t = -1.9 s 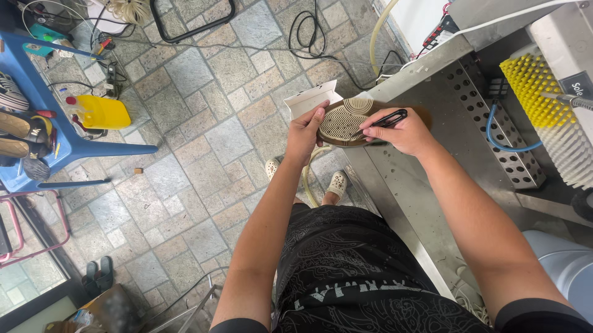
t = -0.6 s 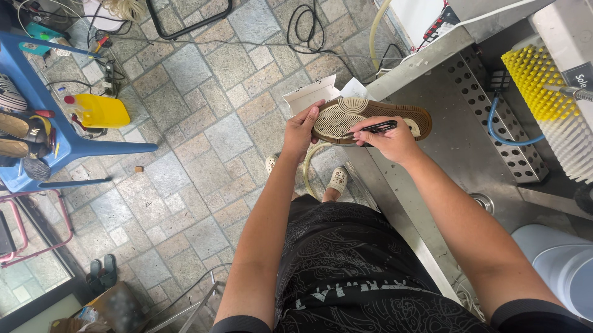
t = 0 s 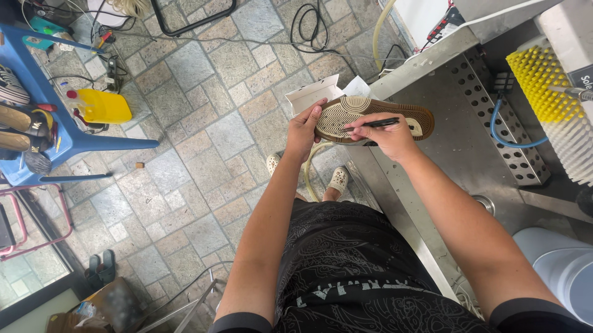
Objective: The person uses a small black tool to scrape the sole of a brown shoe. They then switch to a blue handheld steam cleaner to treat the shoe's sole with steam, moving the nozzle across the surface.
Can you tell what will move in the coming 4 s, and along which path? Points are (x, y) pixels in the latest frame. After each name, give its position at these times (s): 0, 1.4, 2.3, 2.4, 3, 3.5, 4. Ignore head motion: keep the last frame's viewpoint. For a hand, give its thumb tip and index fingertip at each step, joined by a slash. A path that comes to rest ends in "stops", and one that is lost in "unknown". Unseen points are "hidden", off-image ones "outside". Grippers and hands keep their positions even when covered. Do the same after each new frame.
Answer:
brown-soled shoe: (372, 117) (372, 118) (368, 119) (368, 120) (379, 129) (383, 127) (377, 126)
small black scraping tool: (374, 124) (374, 124) (383, 126) (383, 127) (400, 114) (405, 122) (385, 116)
left hand: (319, 108)/(327, 102) (319, 110)/(326, 103) (313, 110)/(320, 103) (316, 110)/(320, 100) (335, 145)/(353, 134) (354, 150)/(341, 142) (348, 146)/(334, 110)
right hand: (359, 129)/(354, 123) (360, 131)/(355, 125) (368, 129)/(365, 123) (367, 131)/(365, 125) (389, 108)/(388, 103) (392, 117)/(391, 110) (372, 114)/(372, 108)

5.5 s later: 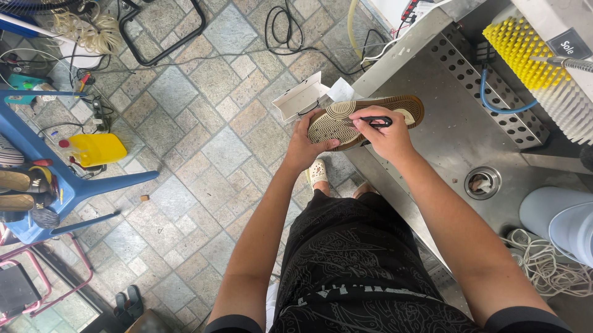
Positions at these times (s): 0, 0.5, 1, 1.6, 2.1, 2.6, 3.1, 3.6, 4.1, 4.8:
small black scraping tool: (370, 120) (375, 117) (375, 123) (376, 117) (370, 119) (365, 123) (443, 108) (430, 111) (412, 125) (410, 136)
left hand: (340, 145)/(319, 111) (338, 144)/(319, 112) (340, 143)/(320, 110) (340, 143)/(319, 111) (341, 143)/(322, 109) (340, 144)/(321, 111) (321, 126)/(319, 109) (322, 112)/(324, 100) (359, 144)/(344, 94) (359, 144)/(343, 92)
right hand: (357, 121)/(353, 116) (361, 120)/(357, 114) (361, 124)/(356, 119) (364, 118)/(360, 111) (355, 120)/(353, 113) (350, 124)/(348, 118) (433, 104)/(439, 98) (422, 107)/(424, 100) (397, 117)/(397, 110) (398, 129)/(400, 121)

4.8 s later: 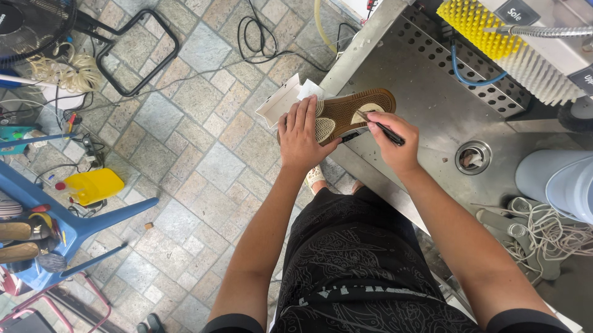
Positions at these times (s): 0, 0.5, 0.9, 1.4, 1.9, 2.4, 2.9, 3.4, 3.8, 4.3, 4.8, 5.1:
small black scraping tool: (383, 129) (379, 127) (380, 126) (378, 117) (381, 116) (373, 116) (383, 119) (382, 121) (384, 119) (383, 103) (388, 92) (382, 91)
right hand: (371, 124)/(370, 116) (367, 123)/(366, 116) (368, 122)/(368, 115) (366, 113)/(365, 108) (368, 112)/(366, 107) (363, 112)/(360, 107) (370, 112)/(369, 107) (368, 116)/(366, 109) (370, 112)/(370, 106) (370, 102)/(368, 97) (376, 94)/(373, 91) (370, 93)/(367, 89)

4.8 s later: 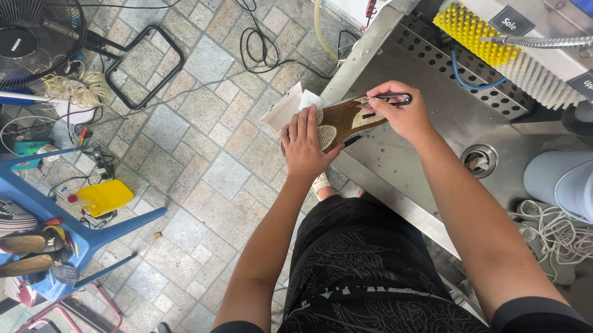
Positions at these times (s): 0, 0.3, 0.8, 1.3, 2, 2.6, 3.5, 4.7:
small black scraping tool: (385, 98) (380, 97) (378, 93) (380, 93) (376, 93) (388, 129) (377, 125) (417, 102)
left hand: (342, 148)/(312, 106) (342, 149)/(312, 106) (342, 149)/(312, 107) (343, 149)/(312, 107) (343, 150)/(315, 107) (349, 141)/(313, 109) (333, 125)/(311, 104) (340, 134)/(332, 111)
right hand: (373, 100)/(370, 97) (367, 100)/(364, 96) (364, 98)/(360, 93) (366, 94)/(363, 92) (362, 98)/(358, 93) (377, 128)/(376, 121) (366, 128)/(362, 122) (411, 98)/(407, 98)

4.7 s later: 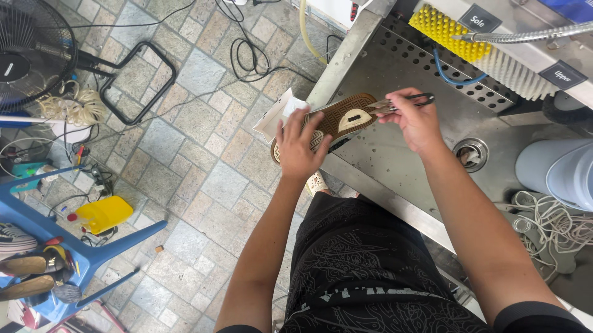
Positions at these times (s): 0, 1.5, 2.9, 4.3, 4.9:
brown-soled shoe: (326, 126) (308, 123) (227, 158) (315, 129) (315, 130)
blue handheld steam cleaner with white tank: hidden hidden (320, 178) (444, 181) (442, 179)
left hand: (329, 137)/(319, 115) (309, 148)/(283, 115) (243, 179)/(199, 168) (329, 151)/(295, 121) (330, 152)/(296, 121)
right hand: (397, 98)/(393, 98) outside (324, 207)/(317, 191) (448, 215)/(447, 201) (446, 213)/(445, 199)

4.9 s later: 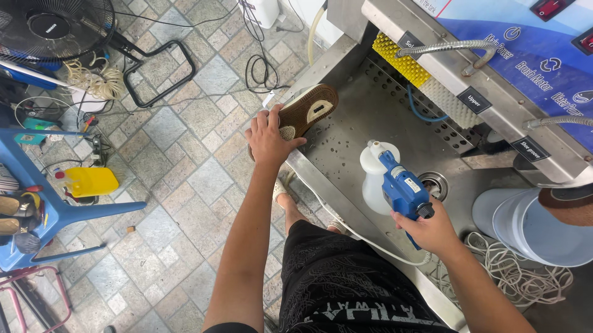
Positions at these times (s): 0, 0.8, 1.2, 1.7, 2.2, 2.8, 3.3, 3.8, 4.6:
brown-soled shoe: (295, 118) (295, 120) (295, 120) (295, 120) (297, 119) (297, 119) (296, 119) (297, 119) (288, 104)
blue handheld steam cleaner with white tank: (397, 184) (391, 180) (383, 179) (382, 178) (380, 175) (373, 175) (376, 172) (365, 176) (371, 177)
left hand: (304, 144)/(280, 105) (305, 146)/(279, 106) (306, 147)/(279, 106) (307, 147)/(279, 106) (309, 146)/(274, 104) (308, 147)/(275, 106) (307, 146)/(275, 105) (308, 147)/(275, 105) (290, 129)/(266, 96)
right hand: (394, 216)/(397, 204) (388, 210)/(391, 202) (383, 210)/(385, 200) (380, 207)/(383, 199) (379, 204)/(383, 191) (372, 205)/(374, 199) (374, 201)/(376, 192) (364, 205)/(367, 196) (369, 207)/(373, 193)

